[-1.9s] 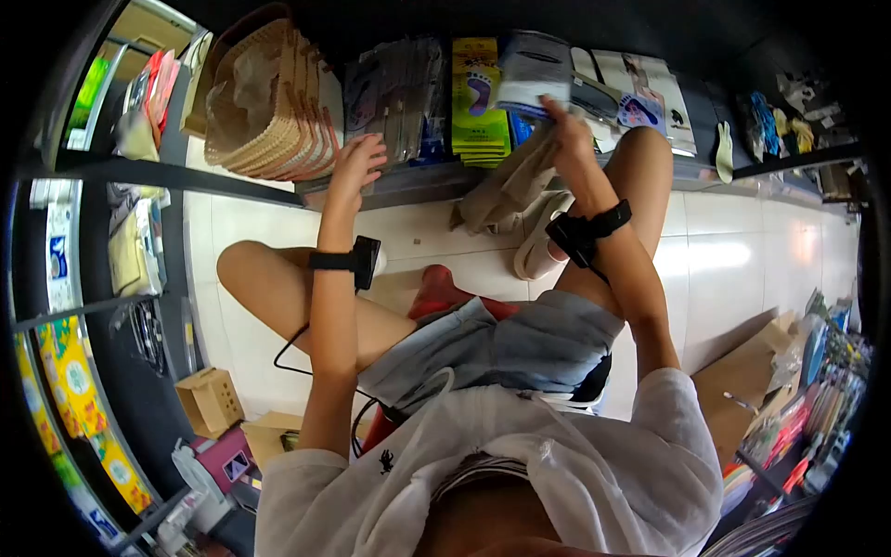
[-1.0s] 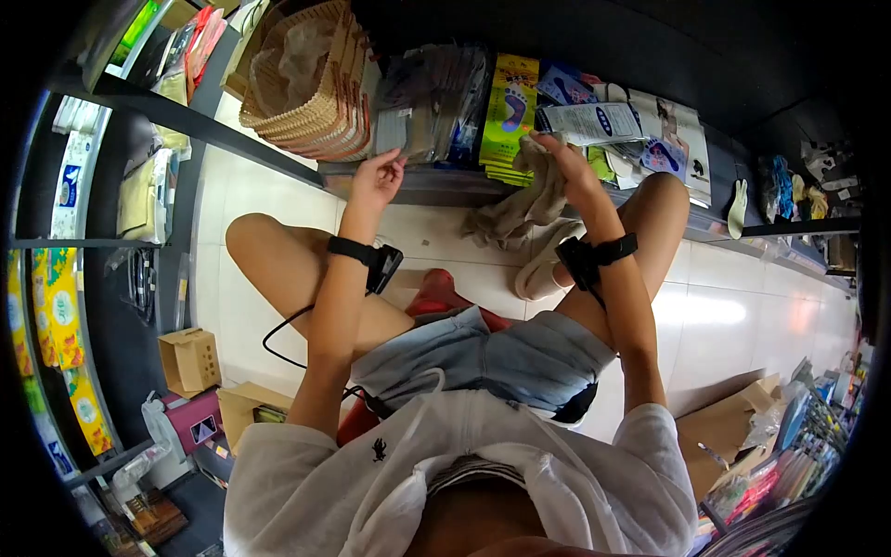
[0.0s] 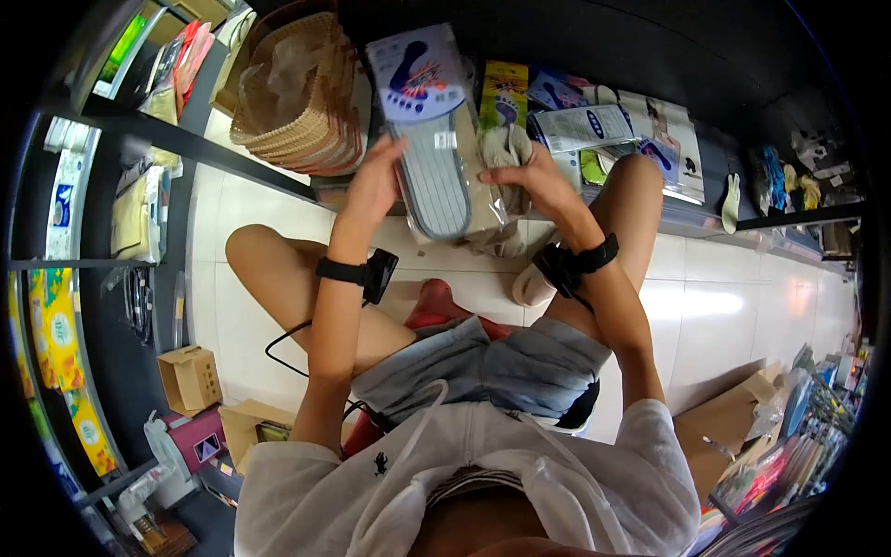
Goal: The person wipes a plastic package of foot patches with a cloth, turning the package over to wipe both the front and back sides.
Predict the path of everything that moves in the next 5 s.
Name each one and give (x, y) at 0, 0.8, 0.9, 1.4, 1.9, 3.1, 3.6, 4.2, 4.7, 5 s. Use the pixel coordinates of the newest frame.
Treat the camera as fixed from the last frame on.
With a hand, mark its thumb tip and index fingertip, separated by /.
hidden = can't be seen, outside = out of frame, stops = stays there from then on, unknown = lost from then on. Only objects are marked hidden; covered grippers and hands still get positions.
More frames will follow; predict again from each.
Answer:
beige cloth: (507, 188) (492, 131) (506, 128) (486, 144) (477, 152) (449, 170) (495, 148) (459, 160) (437, 176) (408, 215)
plastic insole package: (432, 136) (464, 190) (470, 193) (459, 192) (448, 192) (449, 163) (465, 171) (440, 181) (423, 185) (406, 171)
left hand: (418, 145)/(424, 127) (451, 190)/(462, 144) (456, 192)/(469, 144) (444, 170)/(454, 137) (414, 130)/(446, 124) (418, 127)/(459, 127) (465, 162)/(466, 129) (418, 138)/(460, 135) (407, 141)/(447, 137) (379, 133)/(432, 133)
right hand: (488, 172)/(486, 151) (477, 166)/(476, 151) (492, 151)/(491, 133) (478, 176)/(474, 155) (472, 191)/(465, 162) (455, 208)/(441, 176) (481, 169)/(479, 137) (463, 198)/(454, 168) (444, 210)/(435, 188) (432, 254)/(417, 235)

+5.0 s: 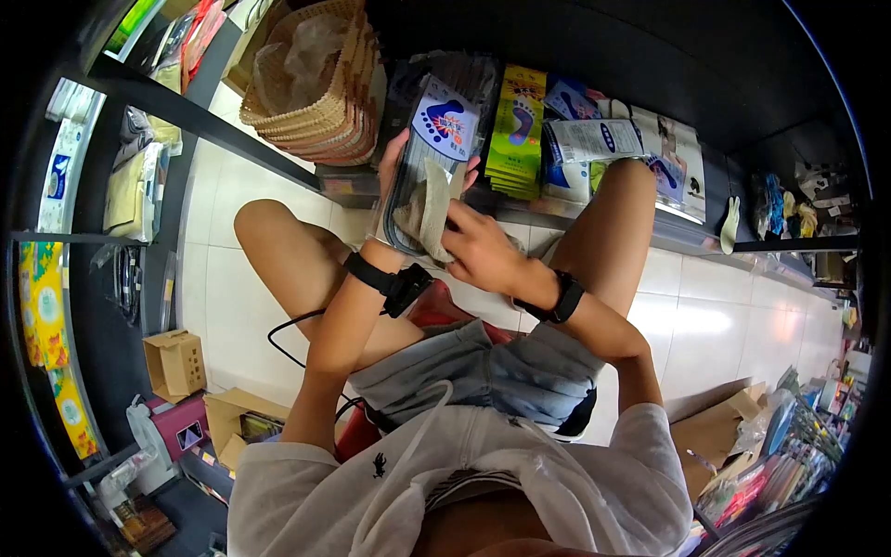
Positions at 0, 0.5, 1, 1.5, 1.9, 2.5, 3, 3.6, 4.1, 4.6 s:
beige cloth: (429, 213) (430, 213) (419, 230) (438, 204) (455, 177) (476, 158) (502, 145) (458, 180) (435, 211) (433, 210)
plastic insole package: (429, 167) (419, 178) (411, 167) (408, 175) (413, 164) (430, 158) (442, 161) (428, 164) (428, 170) (440, 175)
left hand: (406, 126)/(458, 132) (401, 132)/(447, 142) (385, 125)/(437, 131) (386, 132)/(433, 123) (380, 128)/(420, 114) (402, 122)/(443, 123) (426, 127)/(465, 129) (414, 131)/(459, 126) (415, 131)/(453, 137) (429, 138)/(467, 147)
right hand: (449, 254)/(437, 234) (449, 253)/(440, 231) (444, 272)/(437, 250) (453, 247)/(443, 221) (459, 216)/(452, 190) (474, 189)/(473, 171) (495, 179)/(491, 155) (458, 215)/(452, 186) (443, 252)/(437, 232) (442, 258)/(433, 235)

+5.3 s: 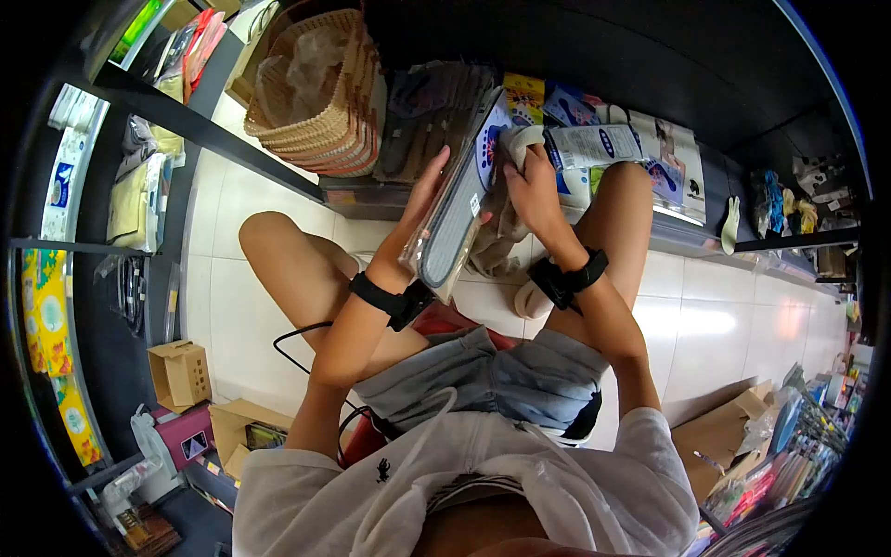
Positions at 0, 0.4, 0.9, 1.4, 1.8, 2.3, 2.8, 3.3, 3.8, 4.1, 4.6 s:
beige cloth: (504, 202) (500, 209) (516, 162) (535, 145) (517, 149) (536, 150) (536, 150) (521, 148) (482, 163) (489, 166) (466, 176)
plastic insole package: (461, 192) (445, 172) (481, 179) (496, 183) (483, 181) (486, 191) (487, 199) (475, 197) (454, 178) (461, 177) (436, 169)
left hand: (449, 155)/(481, 160) (415, 159)/(425, 151) (473, 208)/(491, 169) (490, 226)/(497, 168) (486, 198)/(489, 161) (489, 177)/(499, 173) (504, 186)/(502, 169) (482, 174)/(492, 168) (445, 146)/(478, 150) (466, 157)/(473, 142) (423, 136)/(465, 134)
right hand: (509, 161)/(513, 140) (513, 159)/(514, 142) (512, 159)/(514, 137) (522, 151)/(529, 121) (499, 171)/(503, 133) (519, 160)/(528, 131) (529, 151)/(534, 122) (507, 175)/(512, 140) (475, 198)/(471, 165) (481, 199)/(479, 164) (464, 211)/(459, 181)

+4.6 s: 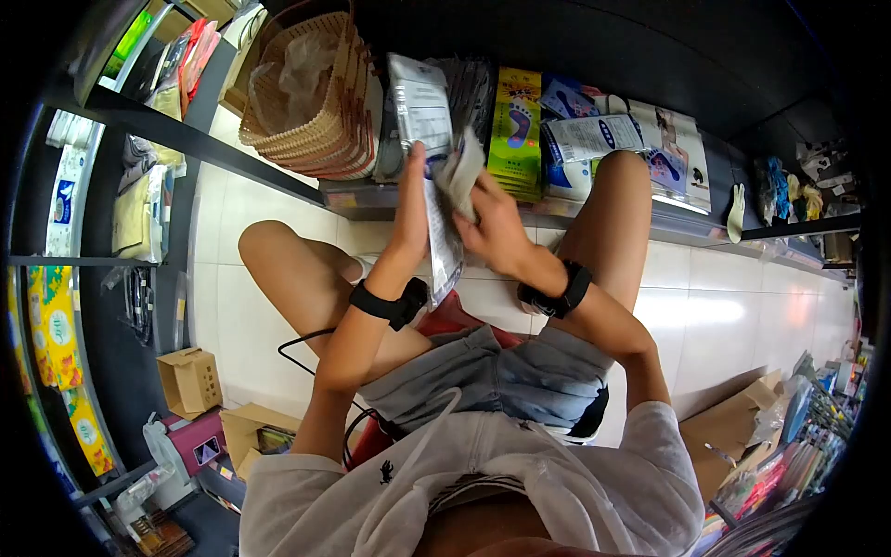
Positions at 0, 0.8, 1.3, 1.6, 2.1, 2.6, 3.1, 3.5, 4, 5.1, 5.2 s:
beige cloth: (461, 175) (457, 173) (450, 181) (423, 218) (425, 215) (427, 224) (461, 204) (507, 219) (493, 236) (551, 193) (561, 190)
plastic insole package: (429, 170) (407, 168) (394, 166) (369, 156) (361, 163) (352, 165) (361, 169) (390, 143) (356, 141) (522, 165) (527, 174)
right hand: (460, 211)/(453, 181) (459, 211)/(454, 186) (455, 219)/(454, 197) (443, 259)/(434, 236) (441, 255)/(436, 233) (436, 271)/(432, 241) (461, 236)/(460, 207) (495, 174)/(484, 176) (459, 198)/(462, 208) (574, 144)/(561, 143) (579, 141)/(566, 140)

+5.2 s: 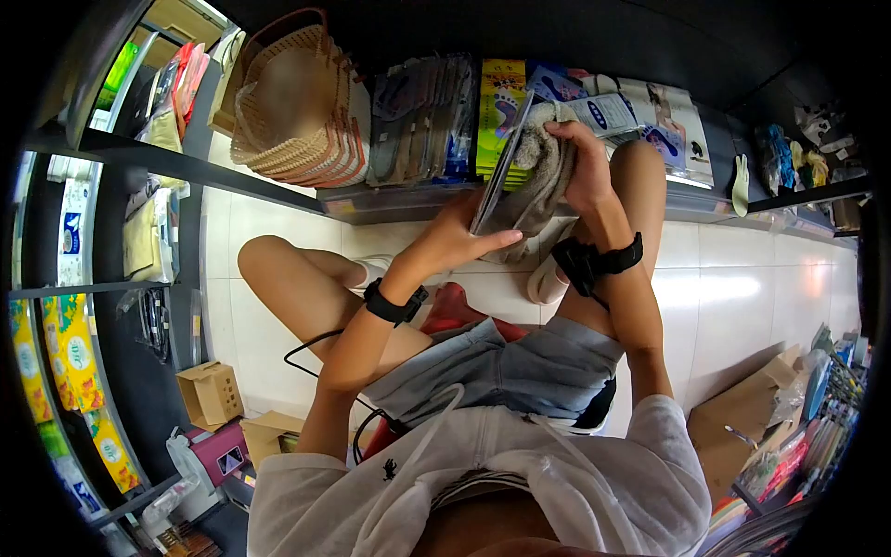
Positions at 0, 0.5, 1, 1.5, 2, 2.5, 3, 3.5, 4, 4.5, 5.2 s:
beige cloth: (540, 177) (488, 217) (497, 215) (509, 208) (545, 196) (541, 202) (539, 201) (516, 211) (494, 203) (495, 207) (513, 179)
plastic insole package: (504, 164) (436, 144) (365, 139) (422, 139) (559, 101) (582, 106) (576, 97) (563, 100) stops
plastic insole package: hidden hidden hidden hidden (414, 108) (414, 108) (407, 126) (405, 139) (436, 200) (455, 204) (480, 203)
left hand: (515, 234)/(502, 183) (456, 172)/(460, 157) (356, 132)/(410, 118) (357, 113)/(404, 114) (401, 132)/(377, 127) (416, 130)/(390, 136) (429, 150)/(411, 151) (388, 129)/(399, 132) (415, 222)/(428, 183) (467, 156)/(482, 164) (494, 215)/(488, 158)
right hand: (554, 124)/(540, 125) (470, 188)/(465, 193) (458, 188)/(478, 182) (481, 163)/(481, 155) (565, 116)/(570, 117) (566, 117)/(576, 127) (540, 124)/(545, 131) (514, 127)/(516, 130) (488, 145)/(479, 139) (474, 163)/(467, 169) (514, 122)/(509, 130)

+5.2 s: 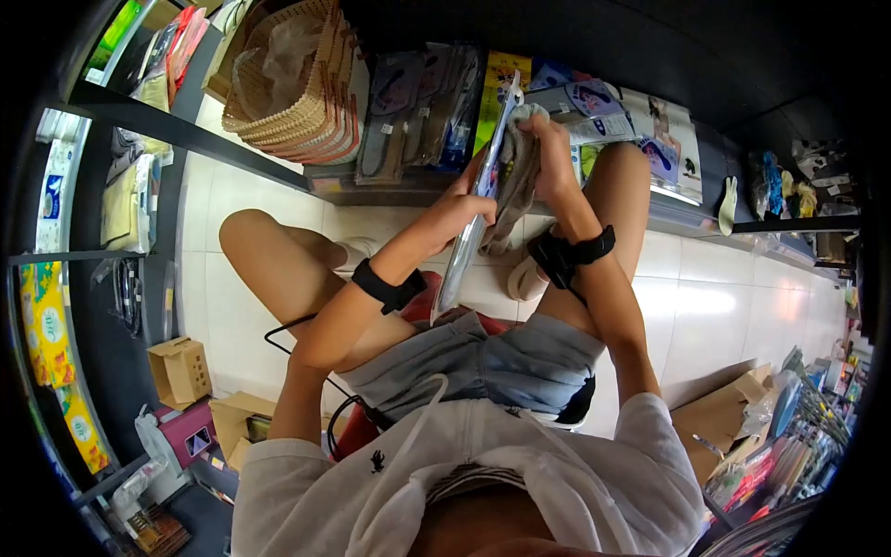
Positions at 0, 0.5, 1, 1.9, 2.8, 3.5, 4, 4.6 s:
beige cloth: (515, 174) (534, 169) (518, 173) (521, 176) (513, 176) (476, 217) (473, 213) (465, 217)
plastic insole package: (480, 195) (481, 225) (475, 201) (467, 192) (472, 195) (450, 190) (449, 182) (442, 169)
left hand: (495, 208)/(493, 151) (497, 236)/(506, 172) (480, 218)/(496, 167) (462, 207)/(498, 170) (502, 189)/(495, 158) (443, 137)/(477, 164) (446, 140)/(470, 148) (428, 131)/(453, 137)
right hand: (523, 118)/(517, 125) (543, 116)/(533, 119) (519, 128)/(513, 136) (528, 119)/(520, 130) (519, 123)/(513, 130) (456, 197)/(455, 203) (449, 188)/(450, 198) (439, 192)/(440, 200)

